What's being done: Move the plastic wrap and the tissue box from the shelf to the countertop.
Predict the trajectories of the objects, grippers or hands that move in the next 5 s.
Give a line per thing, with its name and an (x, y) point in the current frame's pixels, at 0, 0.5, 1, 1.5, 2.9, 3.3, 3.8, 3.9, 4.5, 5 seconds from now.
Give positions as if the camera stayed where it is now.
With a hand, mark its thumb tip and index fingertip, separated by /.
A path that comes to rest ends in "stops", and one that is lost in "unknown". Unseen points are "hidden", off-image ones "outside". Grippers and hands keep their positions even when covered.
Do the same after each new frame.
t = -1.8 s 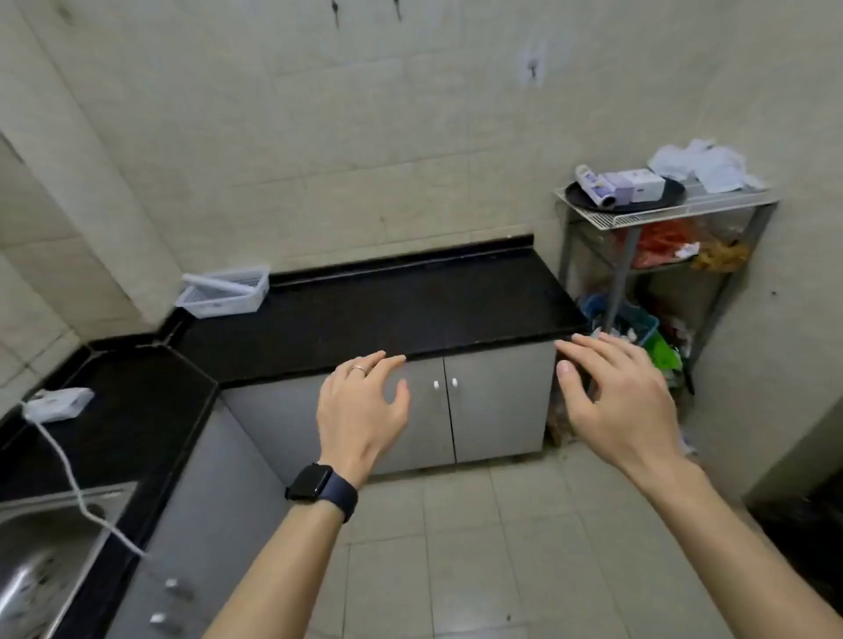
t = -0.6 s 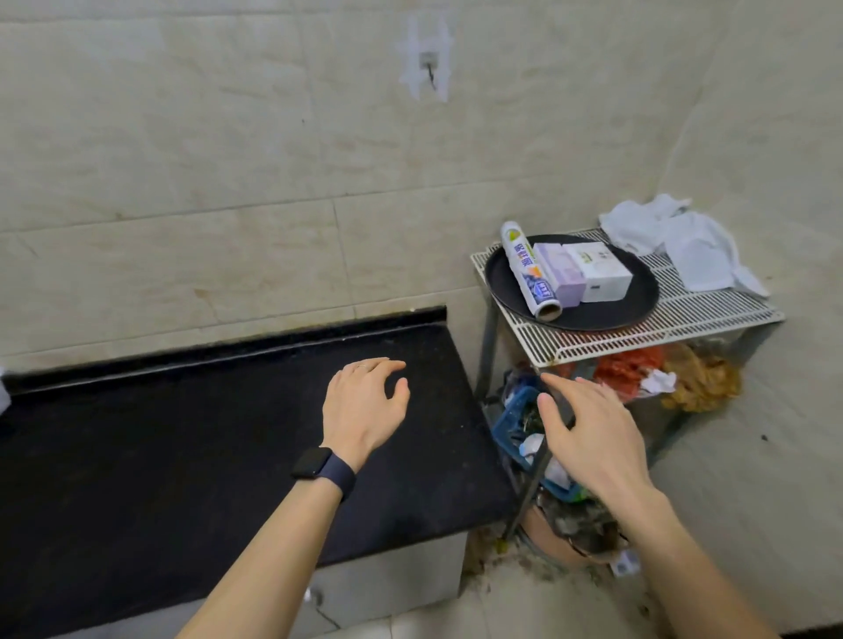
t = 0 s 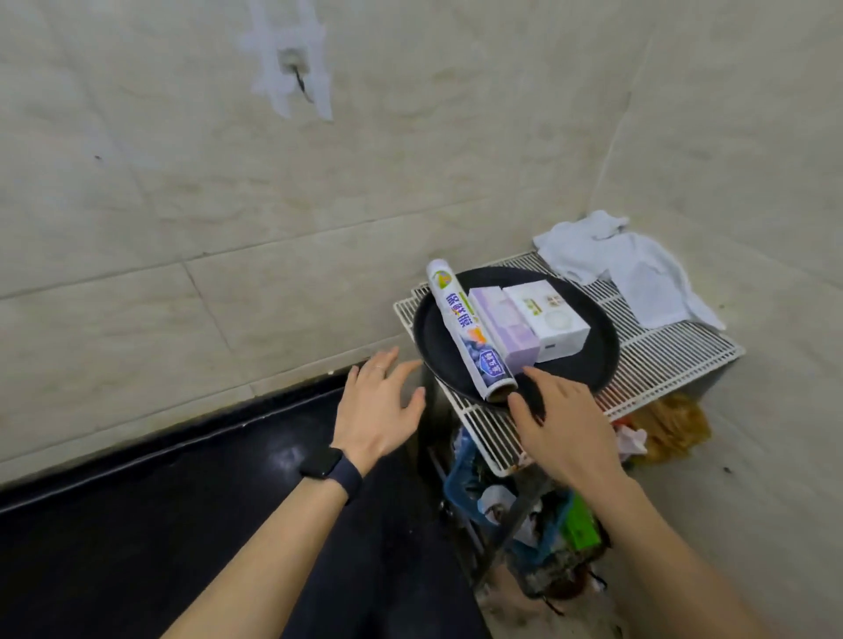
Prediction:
printed plastic wrap sleeve: (469, 329) (470, 325) (465, 330) (400, 351) outside outside outside stops
thick long plastic wrap roll: (469, 329) (472, 323) (465, 330) (415, 344) outside outside (137, 620) stops
purple and white carton: (503, 327) (503, 327) (503, 327) (500, 317) (266, 587) (232, 615) (237, 588) stops
white rectangular tissue pack: (547, 319) (547, 319) (547, 319) (547, 319) (547, 319) (547, 319) (547, 319) (547, 319) (539, 312) (379, 410)
left hand: (419, 390)/(416, 360) (455, 375)/(446, 359) (475, 318)/(466, 336) (410, 330)/(408, 342) outside/(158, 637) outside/(168, 624) (275, 488)/(274, 454) (345, 429)/(342, 395) (492, 380)/(486, 353) (288, 503)/(259, 482)
right hand: (516, 395)/(529, 371) (487, 378)/(512, 395) (521, 383)/(524, 397) (504, 333)/(521, 315) outside/(285, 578) outside/(248, 595) (372, 472)/(374, 427) (433, 414)/(438, 374) (529, 342)/(560, 312) (398, 443)/(407, 386)

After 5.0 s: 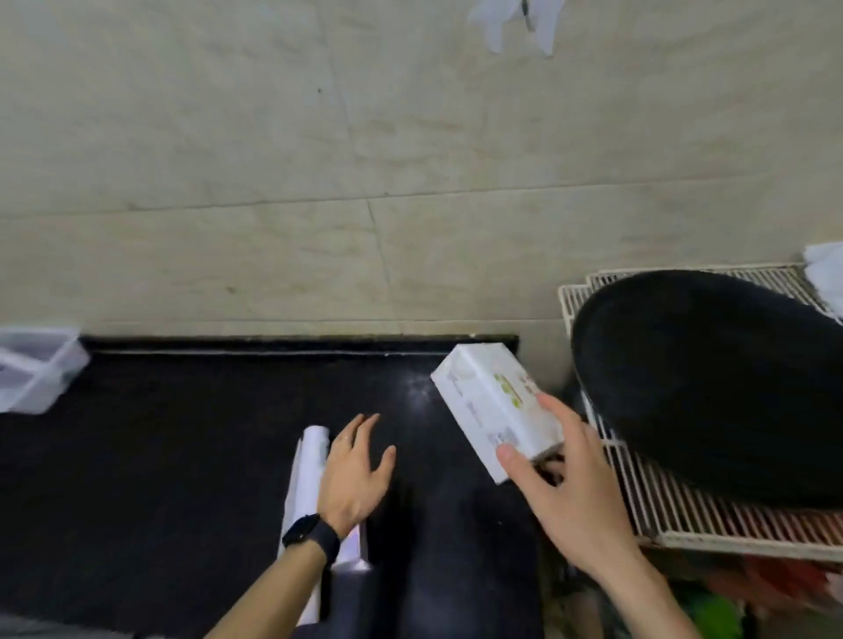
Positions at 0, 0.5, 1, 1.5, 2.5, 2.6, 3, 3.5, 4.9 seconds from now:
printed plastic wrap sleeve: (290, 507) (285, 522) (302, 525) (266, 530) outside outside outside outside outside
thick long plastic wrap roll: (310, 507) (297, 522) (296, 520) (253, 530) outside outside outside outside outside
purple and white carton: (350, 540) (350, 540) (350, 540) (353, 502) outside outside outside outside outside
white rectangular tissue pack: (497, 407) (417, 482) (414, 498) (420, 502) stops
left hand: (391, 448)/(374, 417) (308, 542)/(267, 503) (318, 533)/(284, 490) (268, 541)/(261, 505) outside outside outside outside outside
right hand: (504, 454)/(536, 394) (398, 525)/(432, 473) (375, 543)/(417, 494) (314, 540)/(347, 483) outside outside outside outside outside

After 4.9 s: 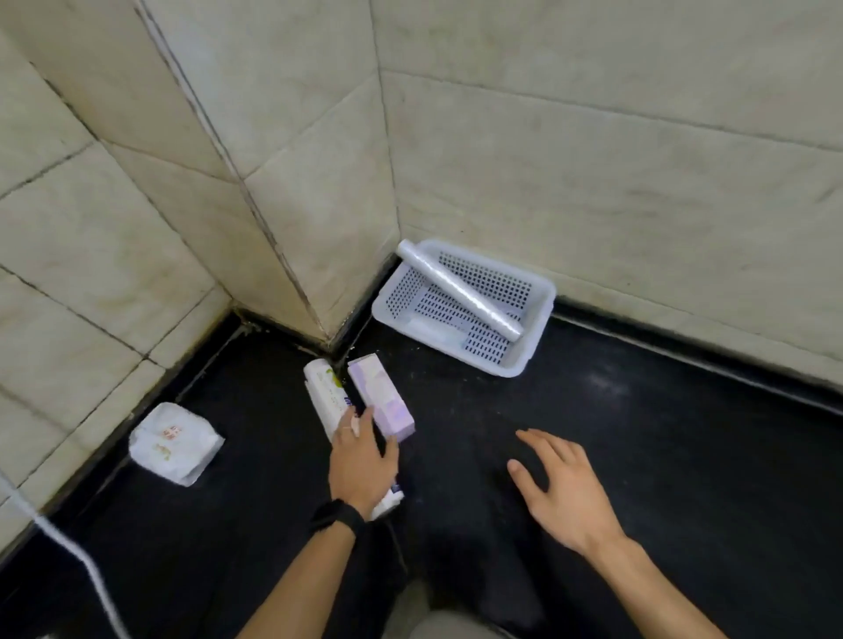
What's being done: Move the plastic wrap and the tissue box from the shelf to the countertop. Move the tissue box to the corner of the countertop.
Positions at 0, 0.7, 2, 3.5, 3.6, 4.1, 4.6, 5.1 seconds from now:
white rectangular tissue pack: outside outside outside (407, 583) (385, 559) (296, 467) (260, 406) (248, 411)
left hand: (394, 436)/(368, 406) outside outside outside outside/(267, 619) (289, 537)/(266, 514) (277, 515)/(242, 486) (278, 515)/(244, 486)
right hand: (514, 463)/(520, 431) outside outside (434, 638)/(421, 542) (410, 606)/(395, 515) (289, 479)/(311, 429) (257, 433)/(272, 385) (260, 446)/(260, 394)

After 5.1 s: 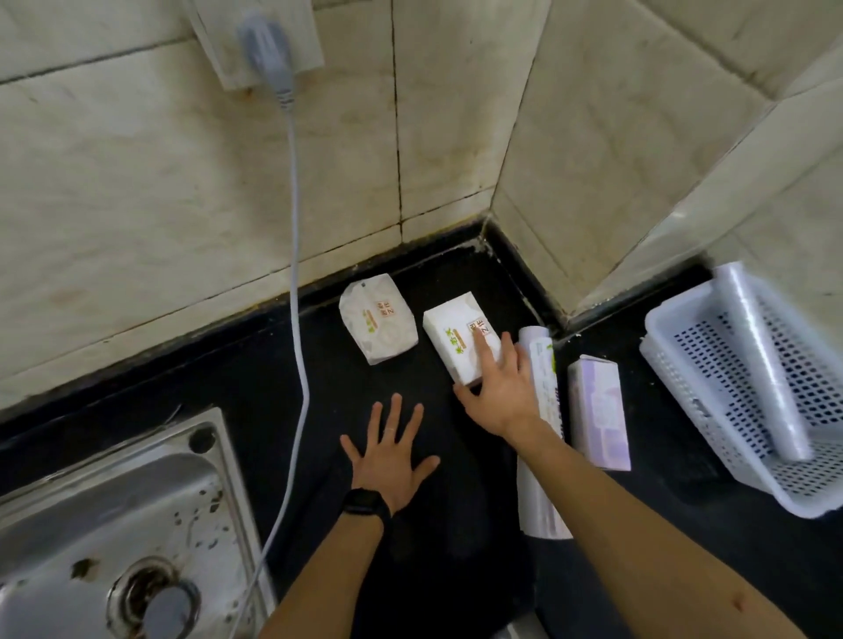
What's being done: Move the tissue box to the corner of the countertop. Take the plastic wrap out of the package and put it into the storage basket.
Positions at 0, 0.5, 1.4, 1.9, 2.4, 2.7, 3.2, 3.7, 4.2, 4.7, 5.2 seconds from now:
printed plastic wrap sleeve: (545, 428) (545, 428) (612, 498) outside outside outside outside outside outside stops
thick long plastic wrap roll: (541, 428) (541, 428) (599, 486) outside outside outside (750, 519) (761, 568) (789, 503) (756, 371) (721, 356)
white rectangular tissue pack: (464, 339) (447, 326) stops
left hand: (437, 455)/(417, 403) (526, 488)/(495, 455) (613, 580)/(594, 538) outside outside outside (749, 440)/(696, 430) (774, 495)/(708, 470) outside/(798, 376) (720, 367)/(766, 358) (702, 334)/(742, 345)
right hand: (458, 381)/(483, 329) (639, 558)/(652, 517) outside outside/(830, 619) outside outside outside outside outside (842, 463)/outside outside

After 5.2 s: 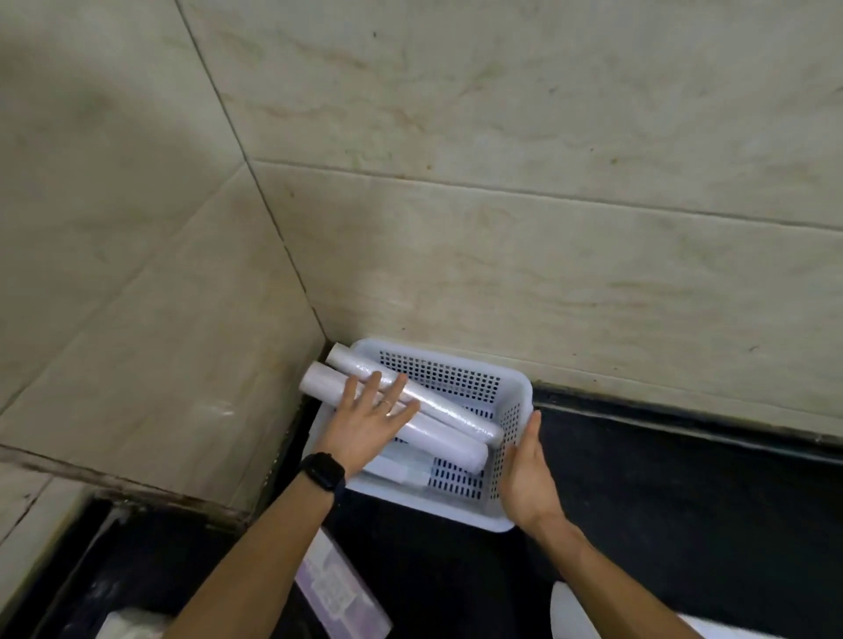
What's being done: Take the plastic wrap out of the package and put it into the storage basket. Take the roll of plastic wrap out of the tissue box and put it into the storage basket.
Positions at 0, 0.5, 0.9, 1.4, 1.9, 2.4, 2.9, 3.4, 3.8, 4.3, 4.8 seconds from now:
thick long plastic wrap roll: (395, 419) (398, 394) (412, 399) (418, 402) stops
purple and white carton: (339, 590) (339, 590) (339, 590) (339, 590) (334, 584) outside outside outside outside outside outside
left hand: (356, 433)/(390, 410) (364, 399)/(423, 373) (385, 406)/(442, 381) (420, 435)/(423, 382) (389, 601)/(297, 584) outside outside outside outside outside outside
right hand: (506, 438)/(536, 404) (508, 433)/(537, 404) (505, 435)/(535, 404) (510, 447)/(535, 413) outside outside outside outside outside outside outside

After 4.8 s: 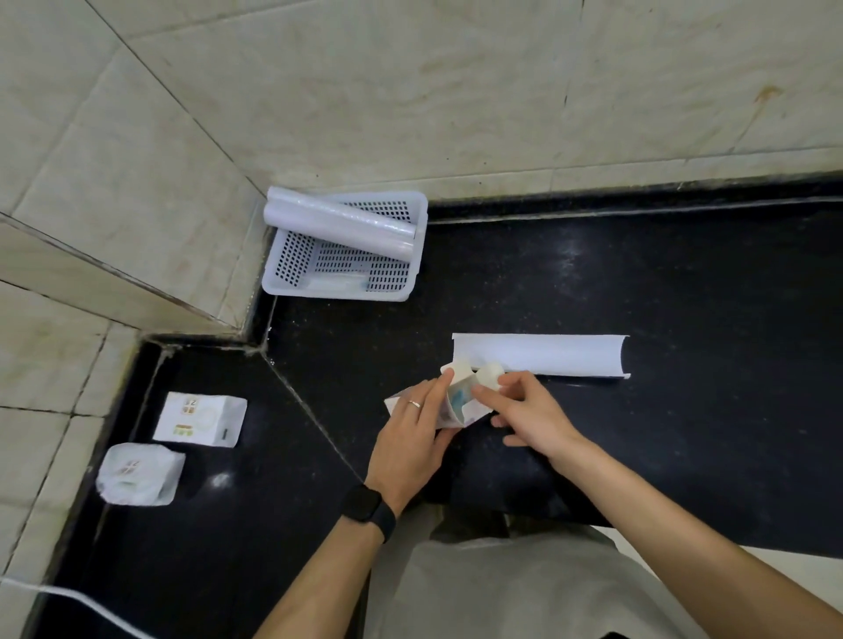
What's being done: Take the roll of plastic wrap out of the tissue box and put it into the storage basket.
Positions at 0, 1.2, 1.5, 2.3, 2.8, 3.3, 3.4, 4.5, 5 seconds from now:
purple and white carton: (439, 399) (418, 384) (414, 382) (397, 398) (373, 398) (369, 398) (376, 399) (402, 424) (402, 424)
short clear plastic roll: (460, 394) (450, 387) (449, 387) (432, 400) (441, 400) (501, 363) (509, 354) (425, 365) (387, 342)
left hand: (456, 427)/(444, 368) (447, 417)/(431, 364) (444, 415)/(430, 364) (432, 430)/(413, 383) (410, 423)/(394, 382) (398, 425)/(387, 385) (417, 429)/(404, 386) (399, 374)/(387, 343) (364, 355)/(363, 323)
right hand: (474, 384)/(493, 379) (455, 388)/(465, 380) (446, 387)/(464, 382) (432, 398)/(435, 406) (460, 402)/(461, 371) (545, 379)/(536, 359) (554, 371)/(545, 350) (455, 347)/(456, 332) (420, 334)/(413, 304)

